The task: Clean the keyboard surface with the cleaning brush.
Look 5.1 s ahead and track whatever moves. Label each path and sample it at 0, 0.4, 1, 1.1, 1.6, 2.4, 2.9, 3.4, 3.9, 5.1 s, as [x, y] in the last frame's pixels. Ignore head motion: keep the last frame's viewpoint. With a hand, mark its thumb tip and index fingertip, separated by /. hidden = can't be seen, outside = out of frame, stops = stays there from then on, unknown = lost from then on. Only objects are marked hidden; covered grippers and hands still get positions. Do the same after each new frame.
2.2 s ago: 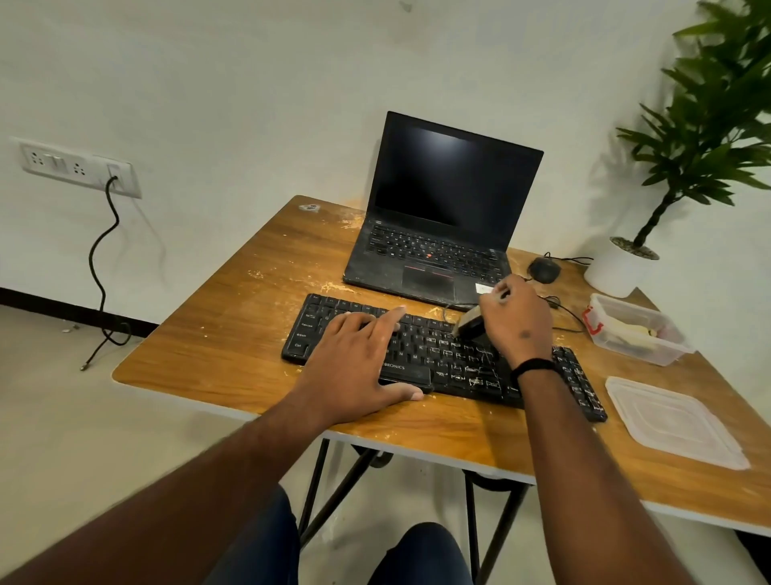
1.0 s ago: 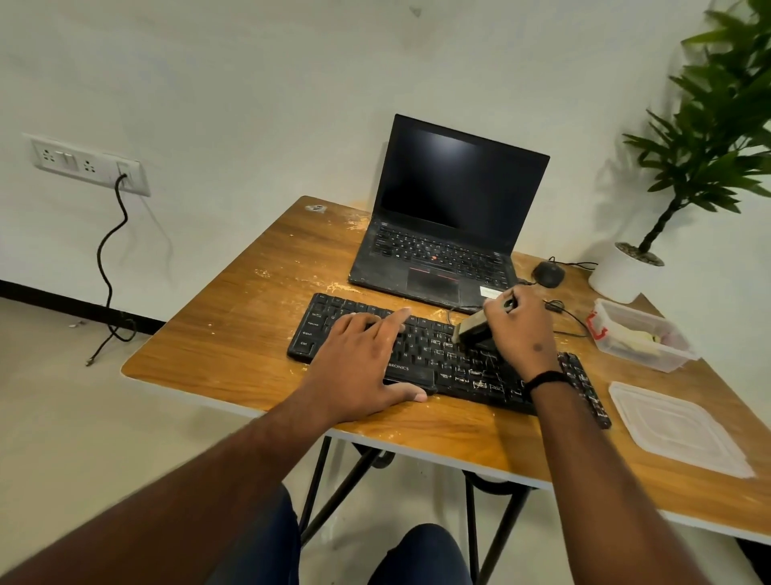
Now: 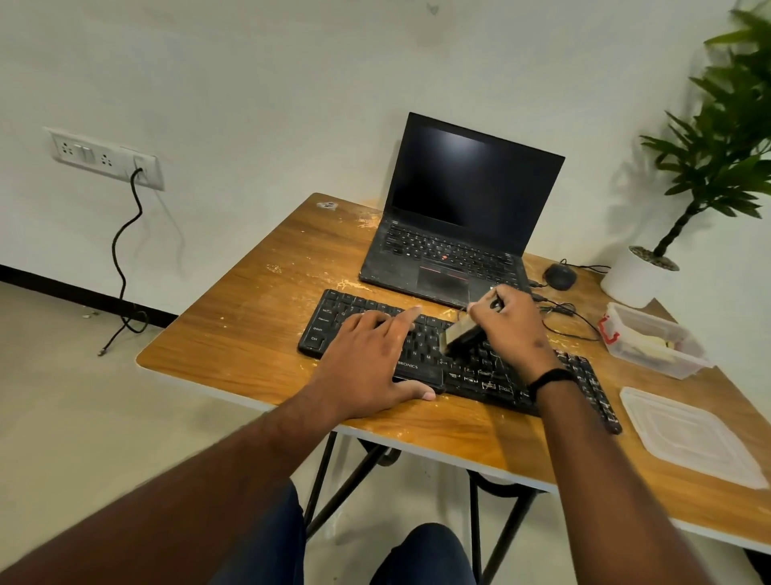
black and grey cleaning brush: [469, 326] [460, 332] [465, 316] [454, 325] [450, 334] [448, 321] [464, 332] [459, 336] [559, 343] [505, 335]
left hand: [437, 391]/[416, 300] [437, 391]/[416, 300] [438, 392]/[416, 300] [438, 393]/[416, 300] [436, 392]/[414, 299] [439, 391]/[414, 298] [438, 392]/[414, 298] [438, 391]/[416, 301] [437, 386]/[427, 324] [437, 387]/[428, 334]
right hand: [472, 302]/[477, 310] [459, 307]/[465, 313] [470, 289]/[477, 298] [462, 294]/[468, 302] [455, 308]/[461, 314] [447, 293]/[453, 299] [457, 308]/[468, 310] [456, 308]/[466, 313] [570, 316]/[572, 322] [498, 306]/[507, 309]

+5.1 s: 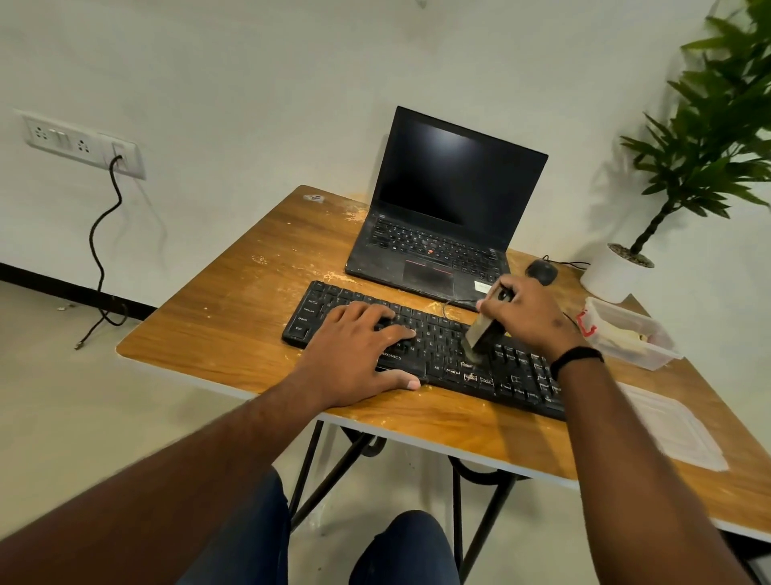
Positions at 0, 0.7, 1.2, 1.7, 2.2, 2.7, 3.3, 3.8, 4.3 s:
black and grey cleaning brush: [487, 326] [486, 328] [449, 330] [471, 331] [476, 330] [462, 338] [443, 327] [435, 318] [477, 317]
left hand: [420, 376]/[412, 325] [420, 377]/[411, 324] [420, 376]/[411, 325] [420, 377]/[410, 324] [420, 376]/[410, 324] [420, 376]/[408, 319] [421, 378]/[407, 320] [421, 379]/[400, 303] [421, 381]/[403, 307]
right hand: [481, 298]/[490, 301] [483, 306]/[493, 310] [445, 305]/[454, 310] [475, 307]/[483, 312] [486, 303]/[494, 307] [460, 303]/[467, 310] [446, 302]/[453, 308] [441, 286]/[448, 294] [485, 289]/[487, 296]

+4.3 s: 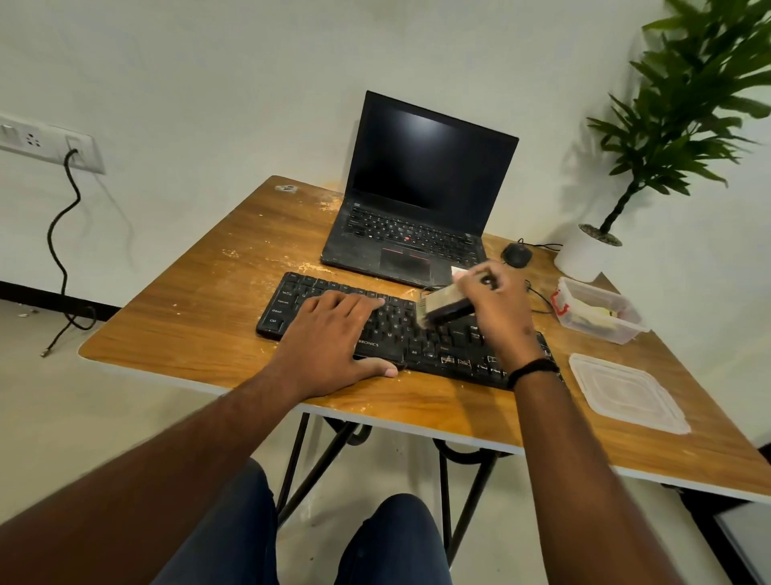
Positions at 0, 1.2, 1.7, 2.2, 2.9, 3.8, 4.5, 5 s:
black and grey cleaning brush: [452, 300] [483, 332] [457, 345] [434, 332] [454, 330] [470, 348] [464, 343] [506, 332]
right hand: [459, 272]/[461, 280] [487, 310]/[488, 316] [459, 310]/[461, 313] [432, 306]/[437, 311] [465, 305]/[468, 310] [485, 314]/[493, 327] [467, 308]/[477, 316] [491, 314]/[525, 322]

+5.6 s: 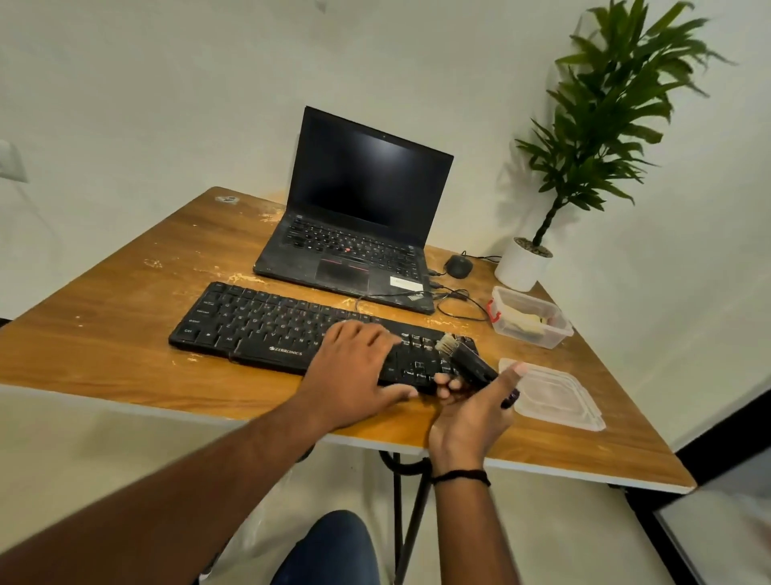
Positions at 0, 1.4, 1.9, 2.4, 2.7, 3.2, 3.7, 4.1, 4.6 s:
black and grey cleaning brush: [476, 367] [462, 356] [452, 345] [446, 346] [428, 345] [430, 360] [435, 359] [436, 363] [465, 346]
left hand: [420, 390]/[400, 335] [409, 381]/[404, 343] stops
right hand: [521, 364]/[493, 363] [461, 339]/[460, 345] [443, 325]/[441, 340] [433, 326]/[434, 343] [413, 327]/[419, 347] [417, 345]/[422, 364] [419, 344]/[425, 359] [418, 350]/[432, 366] [452, 329]/[459, 341]

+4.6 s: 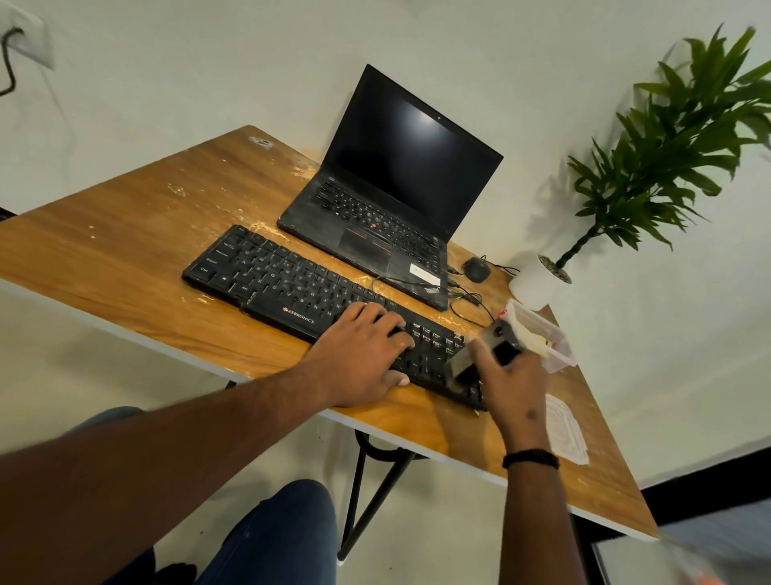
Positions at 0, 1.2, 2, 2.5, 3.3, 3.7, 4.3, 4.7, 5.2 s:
black and grey cleaning brush: [482, 355] [465, 319] [443, 322] [432, 309] [463, 319] [460, 316] [462, 315] [464, 313] [451, 324]
right hand: [472, 334]/[476, 348] [457, 302]/[459, 319] [433, 303]/[436, 322] [418, 295]/[422, 313] [454, 304]/[461, 326] [448, 301]/[453, 322] [449, 301]/[458, 324] [453, 301]/[460, 322] [444, 311]/[443, 324]

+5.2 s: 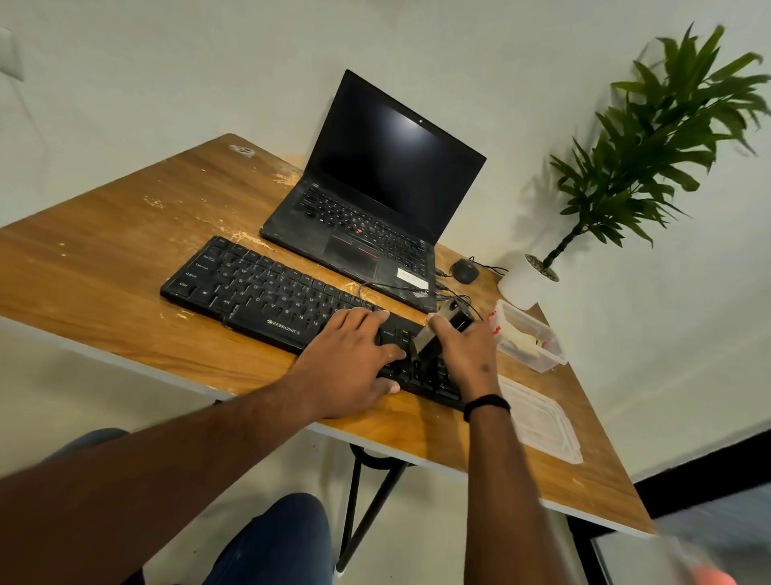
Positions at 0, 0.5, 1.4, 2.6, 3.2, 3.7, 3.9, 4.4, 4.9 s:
black and grey cleaning brush: [440, 328] [441, 335] [503, 379] [527, 383] [507, 340] [492, 340] [491, 337] [477, 332] [454, 317]
left hand: [403, 381]/[408, 344] [403, 382]/[406, 344] [426, 390]/[418, 352] [448, 413]/[435, 373] [440, 410]/[428, 376] [443, 408]/[433, 372] stops
right hand: [432, 316]/[432, 329] [433, 314]/[435, 329] [500, 362]/[499, 374] [533, 372]/[534, 375] [498, 329]/[499, 347] [488, 328]/[488, 345] [486, 325]/[486, 341] [470, 321]/[473, 342] [446, 306]/[450, 321]

